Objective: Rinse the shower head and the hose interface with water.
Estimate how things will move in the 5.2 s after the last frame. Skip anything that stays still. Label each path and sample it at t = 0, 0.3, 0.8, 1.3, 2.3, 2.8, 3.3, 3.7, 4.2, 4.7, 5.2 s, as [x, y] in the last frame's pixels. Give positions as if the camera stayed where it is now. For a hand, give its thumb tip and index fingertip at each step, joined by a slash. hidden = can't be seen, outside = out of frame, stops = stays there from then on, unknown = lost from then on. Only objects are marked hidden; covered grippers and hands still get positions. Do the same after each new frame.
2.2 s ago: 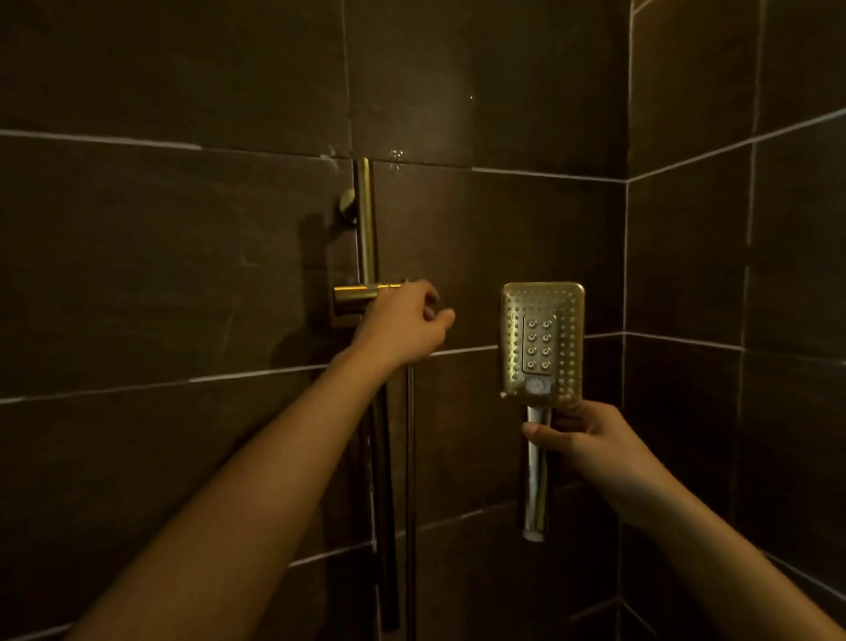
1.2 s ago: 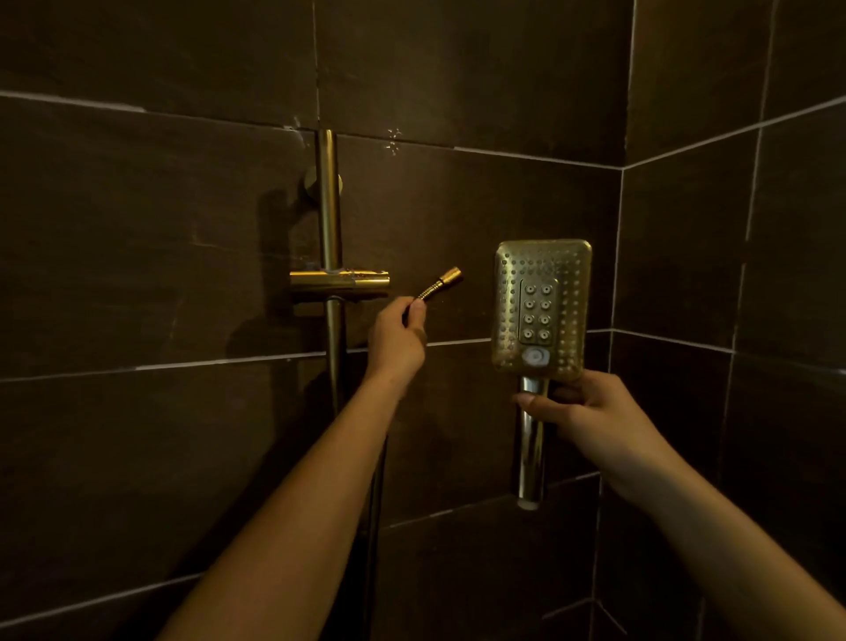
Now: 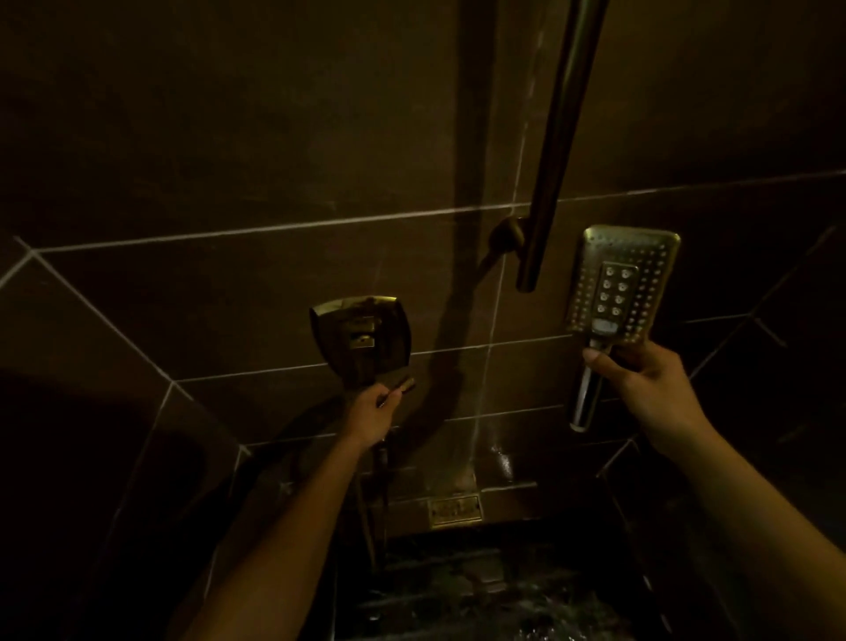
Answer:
rectangular chrome shower head: [611, 308] [586, 361] [581, 392] [566, 404] [610, 483] [618, 476] [614, 476] [622, 475] [624, 472] [637, 470] [632, 468]
metal shower hose: [364, 509] [345, 509] [368, 506] [373, 493] [491, 494] [491, 492] [532, 522] [540, 502] [546, 499] hidden hidden
left hand: [396, 392]/[395, 409] [382, 387]/[380, 401] [388, 390]/[383, 405] [396, 395]/[395, 410] [591, 470]/[580, 473] [605, 461]/[594, 462] [593, 443]/[584, 442] [612, 450]/[602, 454] [615, 449]/[606, 451] [631, 462]/[623, 469] [610, 461]/[600, 466]
right hand: [590, 354]/[587, 333] [570, 401]/[566, 387] [567, 432]/[561, 418] [558, 442]/[552, 431] [609, 510]/[598, 512] [614, 499]/[604, 503] [615, 497]/[604, 505] [620, 492]/[609, 503] [624, 492]/[614, 503] [631, 490]/[621, 501] [632, 487]/[620, 496]

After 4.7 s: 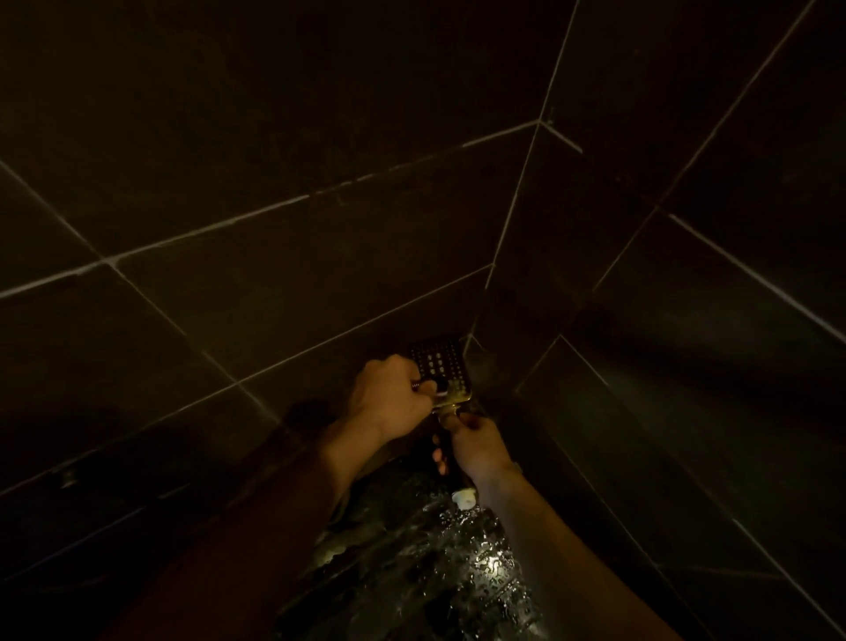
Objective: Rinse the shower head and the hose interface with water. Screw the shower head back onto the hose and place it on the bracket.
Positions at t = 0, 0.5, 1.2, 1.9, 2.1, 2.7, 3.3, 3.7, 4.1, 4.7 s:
rectangular chrome shower head: [447, 385] [441, 384] [433, 381] [406, 376] [377, 372] [281, 372] [260, 314] [312, 176] outside hidden
metal shower hose: hidden hidden [336, 493] [295, 486] [210, 515] outside outside outside outside hidden
left hand: [430, 380]/[421, 393] [404, 388]/[394, 400] [404, 356]/[396, 368] [323, 373]/[321, 392] [237, 390]/[237, 417] outside outside outside outside unknown
right hand: [444, 415]/[433, 436] [445, 410]/[432, 429] [435, 408]/[423, 427] [413, 405]/[400, 421] [382, 400]/[371, 421] [285, 405]/[280, 434] [261, 356]/[249, 364] [314, 254]/[294, 236] outside unknown

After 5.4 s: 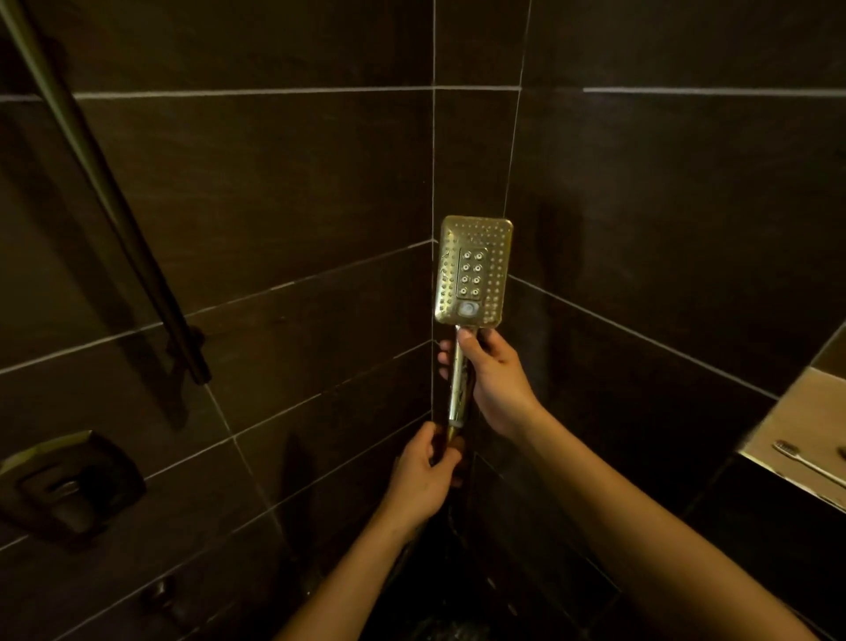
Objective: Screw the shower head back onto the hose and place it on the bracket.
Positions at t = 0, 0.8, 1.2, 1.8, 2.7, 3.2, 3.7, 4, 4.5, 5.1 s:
rectangular chrome shower head: [469, 293] [442, 285] [420, 290] [434, 298] [412, 298] [405, 303] [378, 315] [384, 321] [405, 319] [430, 329]
metal shower hose: [403, 562] [400, 574] [391, 573] [369, 589] [373, 601] [369, 616] [370, 627] [366, 633] outside outside
left hand: [461, 445]/[466, 437] [445, 442]/[454, 434] [443, 448]/[449, 432] [424, 458]/[432, 447] [420, 477]/[429, 479] [416, 486]/[423, 473] [417, 504]/[426, 491] [408, 507]/[417, 495] [403, 511]/[412, 505] [406, 521]/[414, 516]
right hand: [460, 335]/[451, 325] [450, 335]/[434, 321] [424, 347]/[418, 347] [413, 369]/[419, 356] [394, 393]/[398, 380] [397, 396]/[396, 385] [383, 406]/[391, 388] [381, 440]/[381, 387] [392, 413]/[385, 379] [397, 432]/[389, 393]

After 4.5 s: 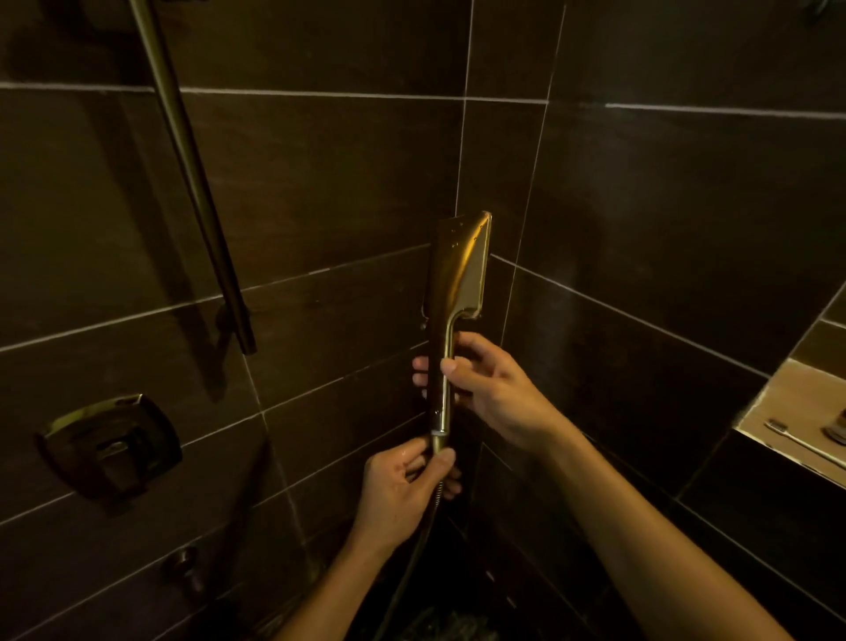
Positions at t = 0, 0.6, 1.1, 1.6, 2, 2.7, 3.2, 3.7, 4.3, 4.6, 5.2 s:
rectangular chrome shower head: [456, 288] [477, 298] [452, 292] [421, 295] [421, 299] [457, 306] [462, 309] [448, 307] [425, 302] [426, 306] [471, 315]
metal shower hose: [414, 562] [408, 573] [415, 575] [407, 585] [412, 592] [418, 590] [410, 591] [416, 591] [412, 599] stops
left hand: [448, 454]/[455, 450] [450, 462]/[458, 458] [449, 468]/[455, 452] [450, 468]/[456, 462] [451, 475]/[456, 462] [455, 471]/[460, 462] [451, 480]/[458, 478] [452, 478]/[460, 471] [452, 477]/[456, 466] [457, 481]/[461, 479] [452, 480]/[454, 466]
right hand: [444, 367]/[435, 342] [448, 383]/[438, 354] [444, 387]/[431, 355] [440, 382]/[429, 353] [439, 400]/[429, 375] [429, 385]/[429, 390] [442, 387]/[433, 365] [454, 390]/[433, 381] [437, 384]/[428, 373] [437, 397]/[435, 381] [425, 401]/[445, 388]

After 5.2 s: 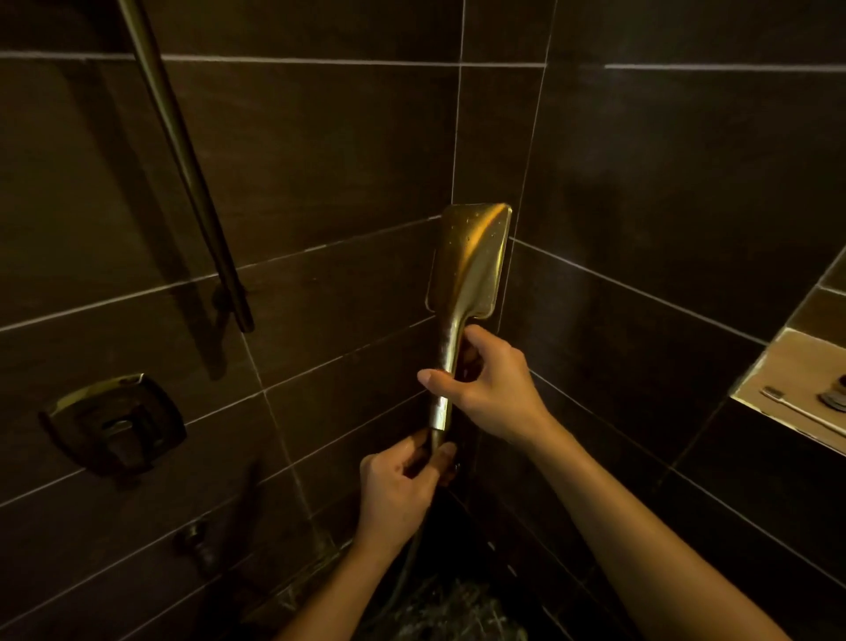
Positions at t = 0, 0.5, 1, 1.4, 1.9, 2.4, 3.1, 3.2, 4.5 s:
rectangular chrome shower head: [467, 284] [468, 281] [458, 274] [451, 279] [439, 307] [382, 294] [359, 324] [379, 334] [414, 421]
metal shower hose: [410, 562] [408, 566] [416, 561] [423, 576] [414, 581] [351, 584] [300, 515] [310, 526] [321, 564]
left hand: [449, 448]/[451, 434] [455, 453]/[456, 451] [451, 451]/[458, 461] [457, 460]/[464, 475] [480, 480]/[466, 496] [411, 475]/[410, 458] [327, 460]/[329, 439] [277, 449]/[278, 442] [127, 462]/[134, 466]
right hand: [422, 371]/[441, 358] [443, 375]/[429, 349] [438, 373]/[428, 354] [431, 371]/[437, 361] [389, 385]/[421, 409] [346, 357]/[371, 386] [340, 356]/[340, 377] [360, 359]/[363, 380] [412, 434]/[419, 447]

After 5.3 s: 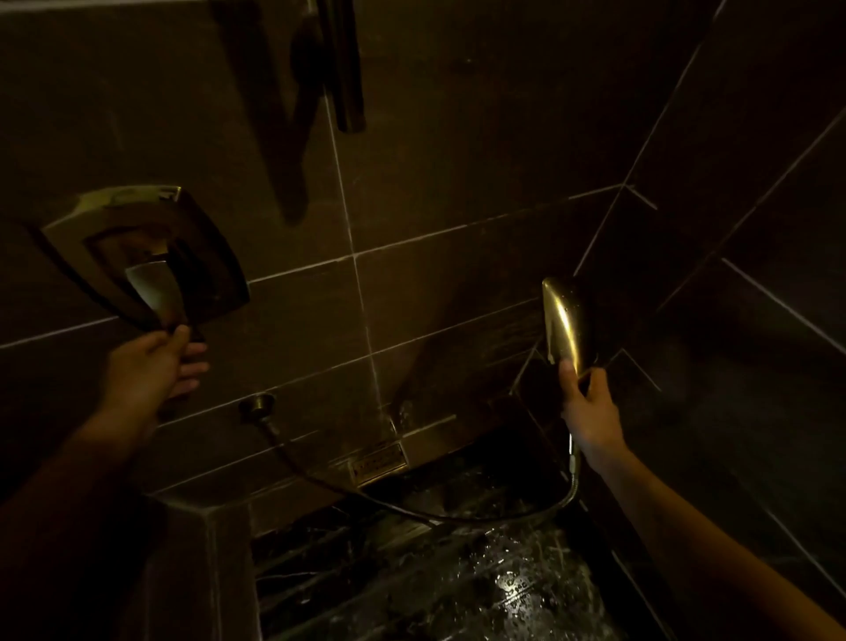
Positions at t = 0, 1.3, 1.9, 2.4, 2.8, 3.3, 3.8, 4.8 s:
rectangular chrome shower head: [567, 341] [544, 329] [536, 310] [564, 213] [675, 7] outside hidden hidden
metal shower hose: [423, 517] [398, 496] [400, 472] [472, 423] [546, 320] [674, 202] outside hidden
chrome faucet lever: [160, 293] [159, 289] [160, 286] [140, 268] [140, 268] [140, 268] [140, 268] hidden
left hand: [184, 327]/[186, 327] [189, 324]/[197, 327] [200, 341]/[208, 342] [431, 346]/[436, 342] [612, 208]/[628, 193] [727, 46]/outside outside unknown
right hand: [565, 362]/[567, 384] [539, 350]/[544, 368] [529, 344]/[537, 353] [549, 253]/[533, 250] [630, 80]/[597, 73] outside outside unknown

